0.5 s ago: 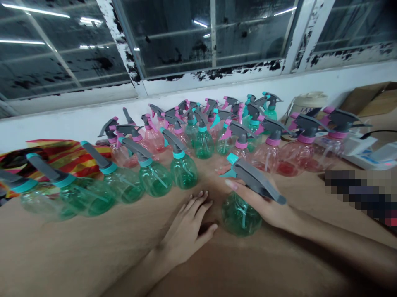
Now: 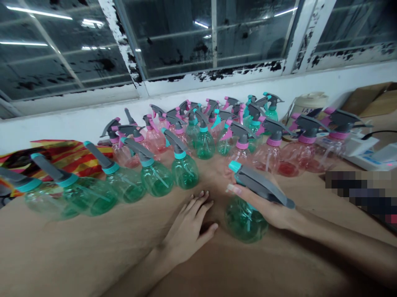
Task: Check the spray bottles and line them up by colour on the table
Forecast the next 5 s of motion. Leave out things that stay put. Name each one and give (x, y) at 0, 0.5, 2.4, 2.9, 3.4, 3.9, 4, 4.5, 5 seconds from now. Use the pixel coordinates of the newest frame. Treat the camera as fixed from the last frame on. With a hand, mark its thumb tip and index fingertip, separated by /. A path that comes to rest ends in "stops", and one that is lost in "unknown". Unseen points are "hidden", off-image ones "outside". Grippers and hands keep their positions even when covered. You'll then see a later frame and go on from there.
green spray bottle with teal collar: (248, 208) (246, 207) hidden (243, 211) (213, 174) (209, 164) stops
pink spray bottle with grey head: (241, 153) (241, 153) (241, 153) (241, 153) (241, 153) (241, 153) (241, 153) (238, 155) (243, 167)
right hand: (230, 186)/(241, 196) (229, 189)/(229, 186) unknown

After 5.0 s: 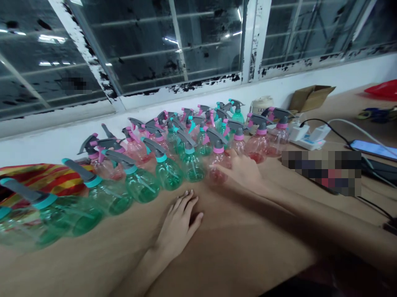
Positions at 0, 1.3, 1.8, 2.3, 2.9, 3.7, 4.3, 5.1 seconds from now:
pink spray bottle with grey head: (219, 163) (224, 229) hidden hidden (220, 194) stops
left hand: (200, 213)/(199, 199) (233, 273)/(220, 206) (215, 242)/(208, 203) (214, 235)/(208, 202) (213, 231)/(208, 204) stops
right hand: (213, 164)/(226, 154) (210, 224)/(187, 199) unknown

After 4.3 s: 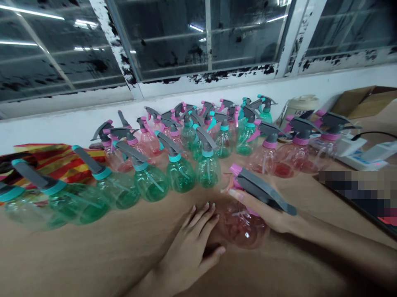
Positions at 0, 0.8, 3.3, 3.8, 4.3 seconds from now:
pink spray bottle with grey head: (245, 216) (244, 215) hidden (265, 218) hidden
right hand: (231, 191)/(235, 200) (233, 196)/(225, 188) unknown

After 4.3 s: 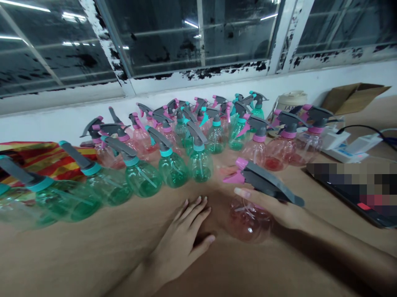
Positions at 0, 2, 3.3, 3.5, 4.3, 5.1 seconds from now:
pink spray bottle with grey head: (256, 149) (256, 149) (256, 149) (256, 149) (260, 159) (215, 238)
left hand: (212, 236)/(212, 209) (213, 236)/(211, 209) (212, 235)/(211, 210) (211, 234)/(211, 210) (210, 234)/(210, 208) (223, 264)/(212, 204)

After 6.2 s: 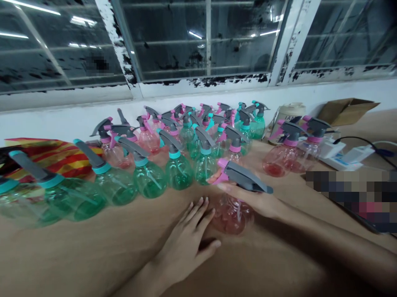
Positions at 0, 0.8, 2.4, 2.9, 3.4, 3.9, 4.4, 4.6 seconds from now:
right hand: (220, 188)/(216, 184) (219, 184)/(214, 182) (221, 185)/(219, 190) (221, 185)/(214, 181) (220, 187)/(216, 186) (220, 185)/(222, 193) (221, 186)/(219, 188) (222, 186)/(226, 194)

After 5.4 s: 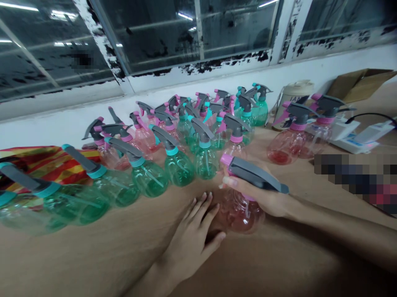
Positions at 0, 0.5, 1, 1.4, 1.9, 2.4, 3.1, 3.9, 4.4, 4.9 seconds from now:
pink spray bottle with grey head: (244, 202) (241, 202) (242, 201) (243, 201) (243, 204) (258, 196) (276, 186) (258, 143) stops
left hand: (223, 235)/(220, 208) (223, 234)/(219, 207) (222, 234)/(219, 208) (223, 236)/(219, 208) (223, 235)/(219, 208) (222, 232)/(219, 205) (219, 230)/(217, 203) (214, 228)/(217, 201) unknown
right hand: (224, 181)/(227, 187) (222, 182)/(221, 182) (224, 181)/(226, 186) (221, 182)/(222, 184) (222, 184)/(236, 189) unknown

